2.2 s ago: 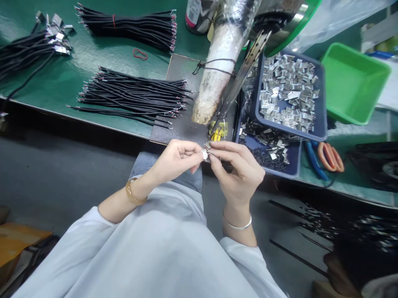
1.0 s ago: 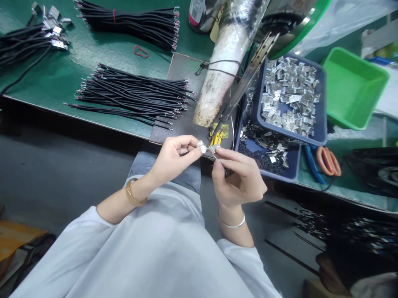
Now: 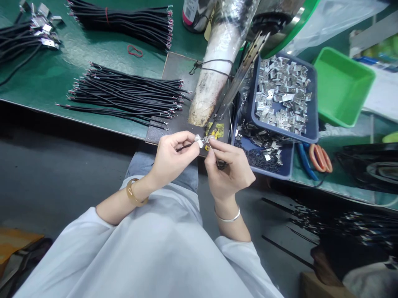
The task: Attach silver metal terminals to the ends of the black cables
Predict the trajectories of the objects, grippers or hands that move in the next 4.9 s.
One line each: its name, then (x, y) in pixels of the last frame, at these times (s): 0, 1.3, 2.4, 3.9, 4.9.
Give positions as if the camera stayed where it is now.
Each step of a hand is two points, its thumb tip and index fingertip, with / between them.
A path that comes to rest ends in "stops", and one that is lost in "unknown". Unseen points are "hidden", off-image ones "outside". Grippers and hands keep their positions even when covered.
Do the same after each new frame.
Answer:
black cable: (183, 147) (183, 148) (183, 145) (185, 140) (185, 156)
silver metal terminal: (206, 141) (208, 141) (207, 140) (208, 139) (206, 154)
left hand: (203, 144)/(198, 150) (201, 147)/(205, 151) (200, 142)/(205, 149) (203, 142)/(205, 151) (199, 158)/(200, 161)
right hand: (206, 149)/(207, 153) (208, 148)/(208, 155) (206, 148)/(210, 155) (208, 144)/(211, 152) (215, 149)/(220, 155)

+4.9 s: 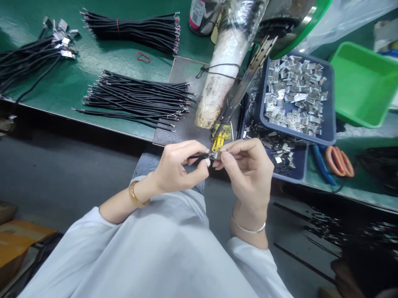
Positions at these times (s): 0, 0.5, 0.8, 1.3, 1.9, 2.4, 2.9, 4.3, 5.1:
black cable: (192, 157) (187, 164) (182, 166) (187, 155) (194, 159) (197, 160) (194, 162) (190, 160) (193, 151)
silver metal terminal: (213, 156) (209, 159) (212, 175) (219, 155) (220, 155) (220, 155) (218, 156) (216, 157) (215, 142)
thin solder wire: hidden hidden (279, 123) (270, 147) hidden hidden hidden (242, 126) hidden
left hand: (206, 159)/(207, 163) (202, 165)/(198, 173) (206, 172)/(201, 175) (222, 160)/(208, 158) (210, 156)/(206, 164) (208, 158)/(206, 168) (204, 161)/(204, 168) (205, 159)/(207, 157) (204, 142)/(208, 151)
right hand: (222, 151)/(227, 156) (205, 164)/(205, 169) (276, 149)/(270, 157) (261, 150)/(264, 153) (224, 152)/(229, 152) (223, 152)/(226, 151) (222, 154)/(225, 155) (241, 161)/(247, 162) (216, 145)/(218, 152)

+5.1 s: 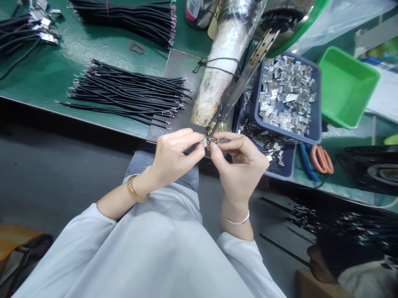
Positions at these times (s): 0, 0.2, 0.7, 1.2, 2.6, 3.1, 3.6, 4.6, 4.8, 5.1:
black cable: (188, 150) (189, 148) (188, 149) (182, 167) (164, 148) (171, 145) (182, 156) (184, 159) (183, 153) (184, 153)
silver metal terminal: hidden hidden hidden hidden hidden (296, 93) (209, 149) (208, 149) (216, 146) (213, 151)
thin solder wire: hidden hidden hidden hidden hidden hidden (232, 119) (224, 145) (222, 150) (220, 158)
left hand: (199, 141)/(203, 149) (200, 139)/(204, 148) (199, 144)/(202, 152) (187, 207)/(179, 215) (191, 152)/(178, 151) (200, 148)/(186, 150) (214, 157)/(198, 157) (218, 161)/(203, 163) (215, 156)/(204, 157) (215, 156)/(202, 156)
right hand: (211, 143)/(214, 151) (211, 140)/(212, 149) (212, 149)/(214, 159) (189, 185)/(200, 197) (309, 102)/(316, 103) (304, 92)/(306, 96) (209, 153)/(206, 156) (209, 156)/(207, 157) (218, 155)/(215, 153) (213, 157)/(217, 160)

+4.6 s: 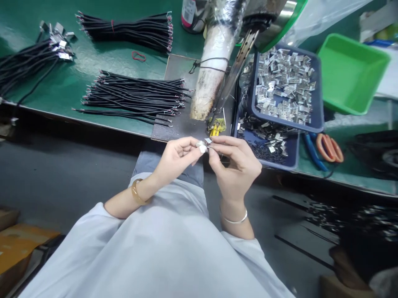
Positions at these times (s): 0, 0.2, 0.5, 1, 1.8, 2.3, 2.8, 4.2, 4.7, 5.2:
black cable: (185, 151) (185, 147) (186, 147) (187, 148) (184, 141) (187, 135) (187, 136) stops
silver metal terminal: (208, 142) (215, 138) (212, 144) (211, 144) (208, 136) (213, 130) (213, 130) (210, 133) stops
thin solder wire: (222, 137) (221, 142) (219, 149) (219, 143) hidden hidden hidden hidden hidden hidden
left hand: (216, 151)/(204, 155) (214, 147)/(205, 149) (214, 147)/(202, 149) (209, 149)/(203, 151) (219, 139)/(203, 145) (212, 134)/(206, 139) (210, 135)/(203, 140) (205, 137)/(208, 140) (206, 135)/(209, 140) (204, 139)/(206, 145)
right hand: (210, 148)/(207, 149) (218, 146)/(214, 144) (214, 149)/(216, 151) (216, 148)/(219, 148) (211, 146)/(213, 150) (212, 141)/(211, 147) (212, 141)/(212, 147) (210, 142)/(212, 145) (211, 140)/(213, 146) (209, 143)/(211, 149)

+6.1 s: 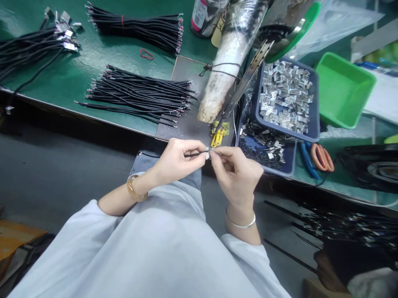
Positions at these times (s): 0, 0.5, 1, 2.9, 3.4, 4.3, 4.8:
black cable: (188, 155) (187, 146) (191, 138) hidden (7, 45) hidden hidden
black cable: (126, 112) (126, 112) (126, 112) (126, 112) (126, 112) (179, 142) (195, 150)
silver metal terminal: (212, 150) (215, 142) (217, 135) hidden (71, 27) hidden hidden
silver metal terminal: hidden hidden hidden hidden hidden (242, 146) (220, 148)
thin solder wire: hidden (239, 121) hidden (278, 134) (272, 128) (258, 113) (243, 118)
left hand: (208, 158)/(207, 162) (212, 145)/(207, 148) (211, 138)/(206, 146) unknown
right hand: (210, 153)/(210, 155) (243, 150)/(249, 146) (217, 142)/(216, 146) (274, 148)/(276, 153) unknown

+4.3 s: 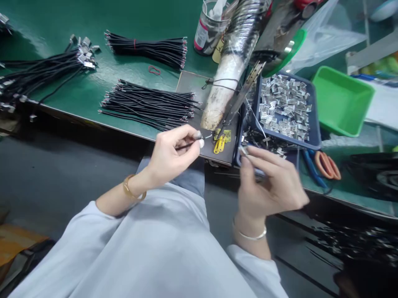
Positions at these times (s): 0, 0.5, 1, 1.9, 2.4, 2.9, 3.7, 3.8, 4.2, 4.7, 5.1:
black cable: (184, 147) (199, 155) (197, 153) (194, 149) (196, 145) (197, 142) (195, 149) (196, 150) (195, 144) stops
silver metal terminal: (243, 151) (222, 153) (222, 153) (223, 144) (221, 139) (223, 137) (222, 147) (220, 148) (219, 141) stops
thin solder wire: (257, 121) (243, 125) (241, 126) (240, 126) (231, 136) (222, 145) (225, 148) (224, 145) (221, 145) (220, 142) (221, 145)
left hand: (203, 140)/(198, 143) (230, 159)/(216, 161) (227, 154)/(213, 154) (216, 150)/(212, 153) (218, 145)/(213, 148) (216, 139)/(213, 146) (213, 150)/(213, 155) (213, 151)/(213, 156) (215, 144)/(216, 151) (215, 141)/(217, 146) (217, 144)/(216, 150)
right hand: (241, 154)/(243, 156) (229, 155)/(228, 156) (228, 157)/(230, 160) (222, 153)/(225, 155) (217, 150)/(217, 154) (216, 150)/(217, 151) (219, 150)/(221, 152) (221, 148)/(222, 150) (220, 147)/(225, 153) (219, 144)/(222, 149) (219, 149)/(222, 154)

